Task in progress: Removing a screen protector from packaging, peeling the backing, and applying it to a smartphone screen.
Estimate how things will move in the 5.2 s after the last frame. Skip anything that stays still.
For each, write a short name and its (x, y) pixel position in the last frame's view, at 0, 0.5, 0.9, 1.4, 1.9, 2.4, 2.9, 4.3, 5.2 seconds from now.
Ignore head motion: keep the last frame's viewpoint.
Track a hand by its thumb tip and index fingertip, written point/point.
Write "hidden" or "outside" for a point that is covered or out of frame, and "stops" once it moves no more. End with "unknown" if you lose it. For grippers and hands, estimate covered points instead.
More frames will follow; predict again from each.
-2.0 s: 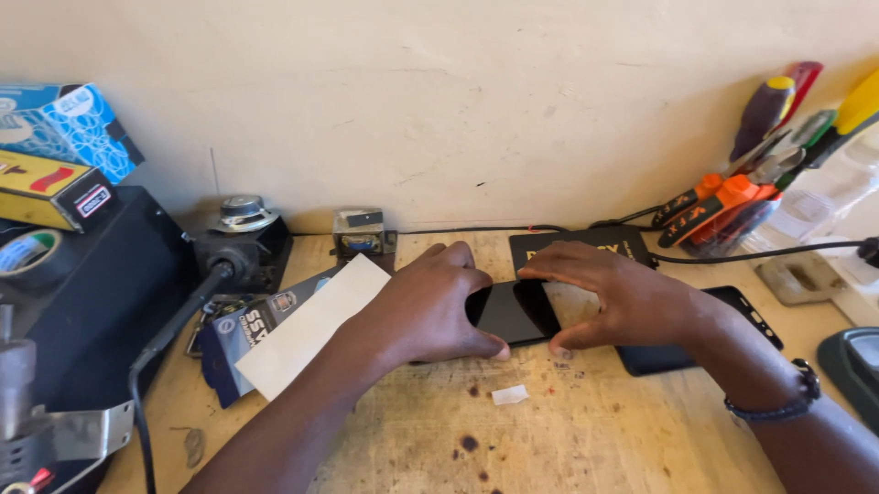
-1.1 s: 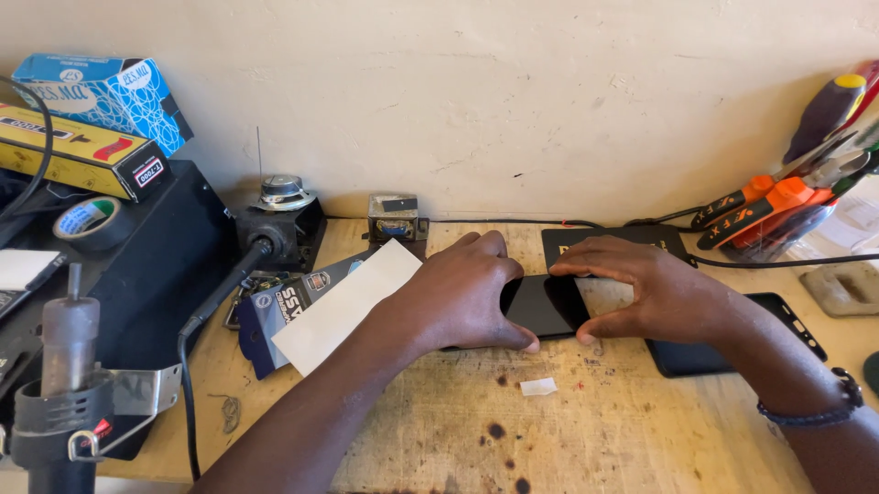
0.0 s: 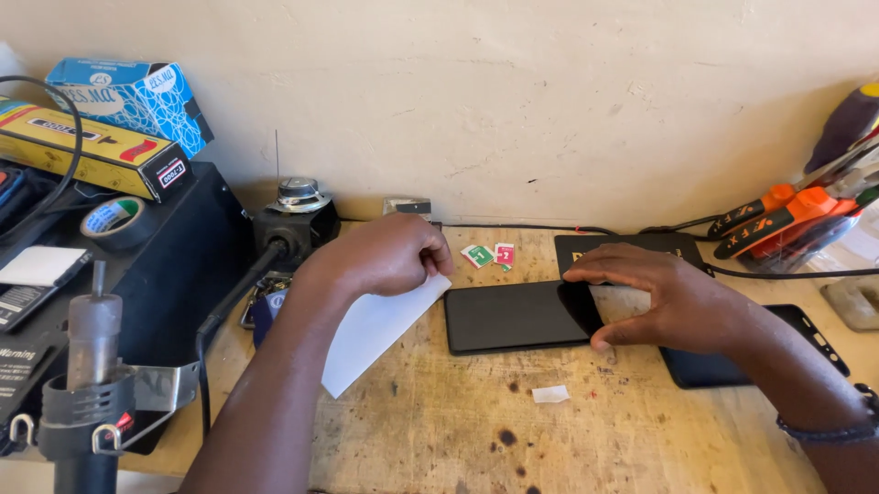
left hand: (405, 261)/(446, 280) (421, 279)/(445, 292) (436, 297)/(447, 296) (451, 313)/(466, 277) (450, 313)/(457, 298) (455, 320)/(458, 301) (457, 323)/(454, 293) (563, 343)/(549, 283) (563, 346)/(548, 285)

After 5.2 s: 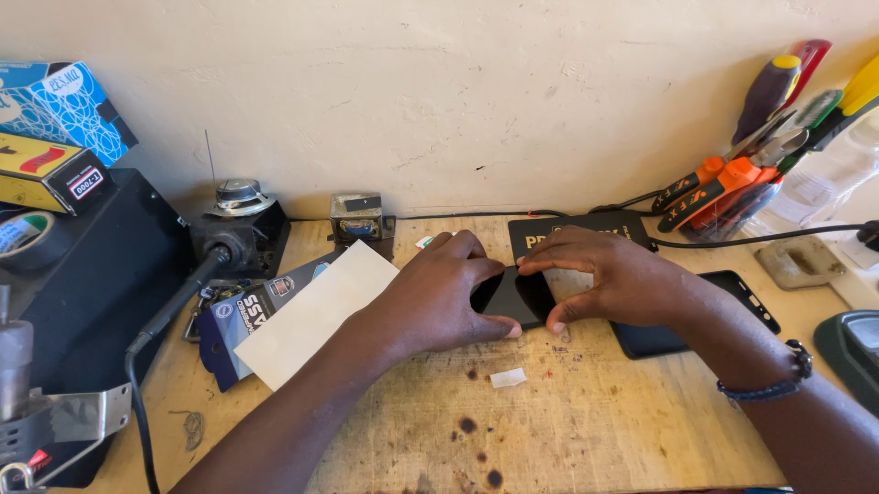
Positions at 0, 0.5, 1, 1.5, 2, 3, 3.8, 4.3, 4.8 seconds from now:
black smartphone: (482, 305) (482, 303) (486, 305) (486, 304) (480, 304) (484, 302) (474, 306) (478, 307) (464, 308)
left hand: (514, 332)/(498, 272) (513, 332)/(500, 276) (516, 333)/(498, 274) (519, 334)/(499, 270) (439, 254)/(445, 248) (511, 341)/(488, 262) (411, 252)/(424, 247) (431, 261)/(440, 270) (441, 281)/(433, 300)
right hand: (548, 333)/(522, 270) (553, 322)/(527, 254) (564, 249)/(541, 238) (548, 243)/(522, 246) (524, 212)/(489, 234) (553, 252)/(530, 250) (462, 379)/(438, 310) (517, 343)/(511, 243) (508, 285)/(519, 253)

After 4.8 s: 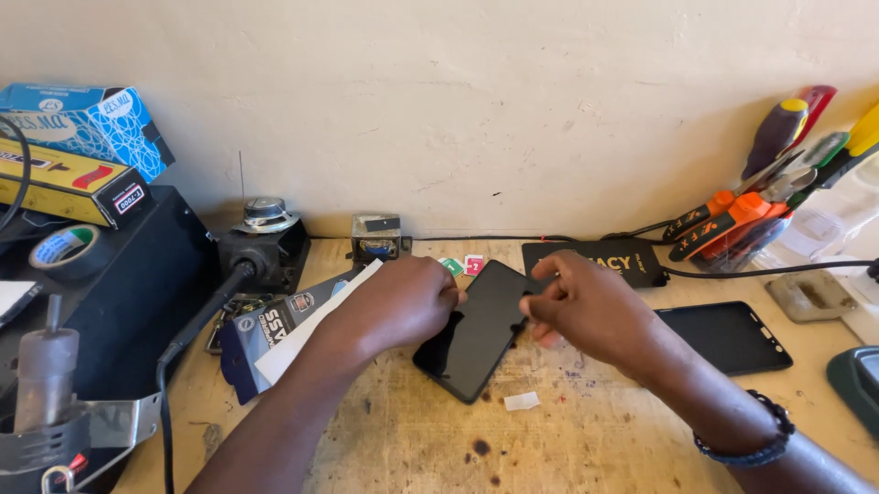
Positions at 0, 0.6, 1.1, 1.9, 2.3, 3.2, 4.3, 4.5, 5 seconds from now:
black smartphone: (478, 329) (485, 309) (493, 298) (501, 268) (502, 267) (490, 255) stops
left hand: (457, 302)/(448, 321) (455, 283)/(444, 313) (467, 285)/(455, 313) (500, 283)/(497, 245) (504, 264)/(501, 241) (495, 254)/(487, 234) (491, 253)/(489, 236) (491, 254)/(488, 232) (515, 254)/(476, 225)
right hand: (522, 308)/(534, 277) (543, 279)/(528, 270) (517, 286)/(514, 254) (528, 271)/(527, 210) (528, 271)/(529, 209) (513, 259)/(517, 197) (516, 277)/(516, 195) (529, 270)/(521, 199) (525, 272)/(515, 199)

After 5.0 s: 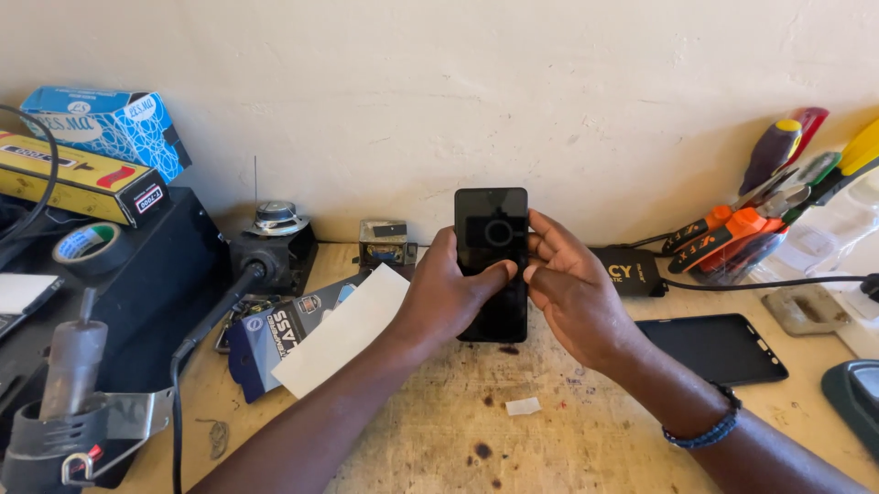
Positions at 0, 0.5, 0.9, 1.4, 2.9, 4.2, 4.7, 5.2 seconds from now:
black smartphone: (492, 265) (499, 261) (500, 259) (513, 271) (528, 290) (521, 295) stops
left hand: (519, 261)/(481, 232) (495, 259)/(499, 220) (482, 260)/(497, 228) (490, 254)/(494, 231) (511, 275)/(519, 265) (513, 277)/(505, 224) (496, 267)/(501, 227) (473, 239)/(490, 229)
right hand: (528, 278)/(519, 208) (535, 275)/(524, 204) (534, 270)/(527, 203) (516, 268)/(536, 216) (524, 233)/(537, 233) (523, 243)/(526, 234) stops

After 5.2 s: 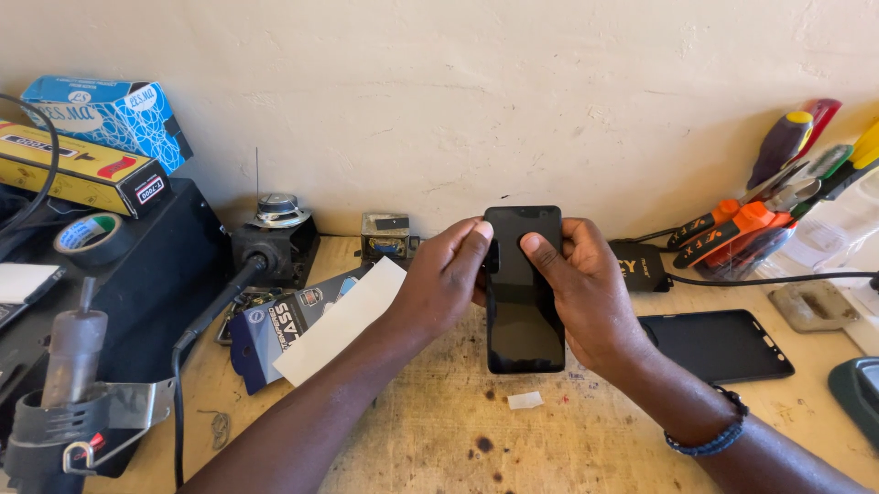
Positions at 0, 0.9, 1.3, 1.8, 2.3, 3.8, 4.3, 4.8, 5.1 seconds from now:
black smartphone: (525, 290) (525, 290) (524, 289) (524, 288) (527, 285) (535, 280) (547, 287) (502, 279) (487, 271)
left hand: (477, 231)/(494, 221) (483, 233)/(492, 217) (482, 232)/(498, 223) (486, 232)/(500, 219) (480, 240)/(503, 214) (512, 255)/(524, 226) (527, 255)/(535, 243) (471, 200)/(479, 231) (446, 190)/(454, 227)
right hand: (527, 235)/(531, 225) (530, 236)/(532, 226) (530, 237)/(533, 229) (531, 236)/(536, 227) (536, 232)/(541, 224) (543, 225)/(549, 217) (567, 200)/(555, 229) (512, 231)/(499, 203) (471, 283)/(496, 207)

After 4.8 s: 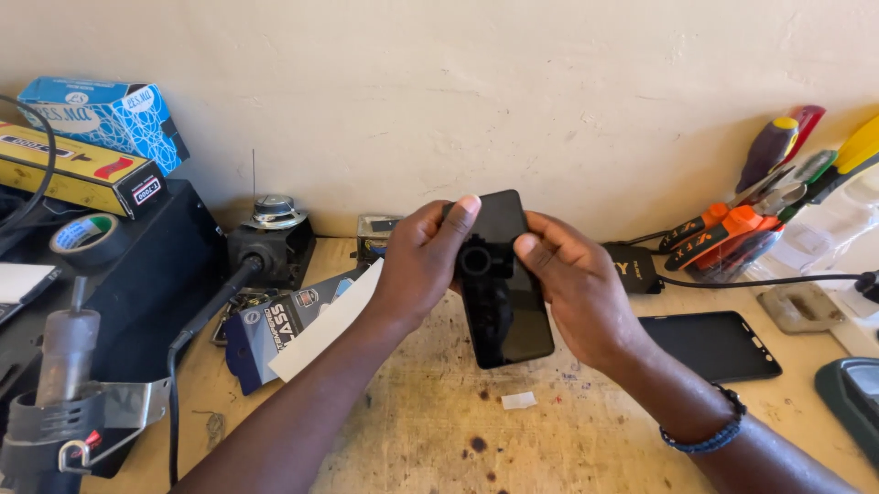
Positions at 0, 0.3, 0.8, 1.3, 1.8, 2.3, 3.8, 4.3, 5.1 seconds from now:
black smartphone: (499, 280) (483, 272) (471, 263) (471, 264) (473, 259) (476, 260) (485, 317) (483, 327) (486, 337)
left hand: (468, 202)/(476, 233) (443, 192)/(451, 229) (422, 182)/(431, 232) (430, 187)/(409, 242) (431, 186)/(410, 242) (429, 181)/(408, 237) (524, 301)/(537, 301) (541, 316)/(540, 317) (546, 325)/(546, 294)
right hand: (509, 233)/(496, 205) (467, 284)/(493, 209) (480, 331)/(484, 204) (454, 344)/(491, 208) (456, 346)/(501, 208) (497, 344)/(495, 209) (541, 248)/(523, 225) (527, 261)/(520, 249) (517, 252)/(517, 259)

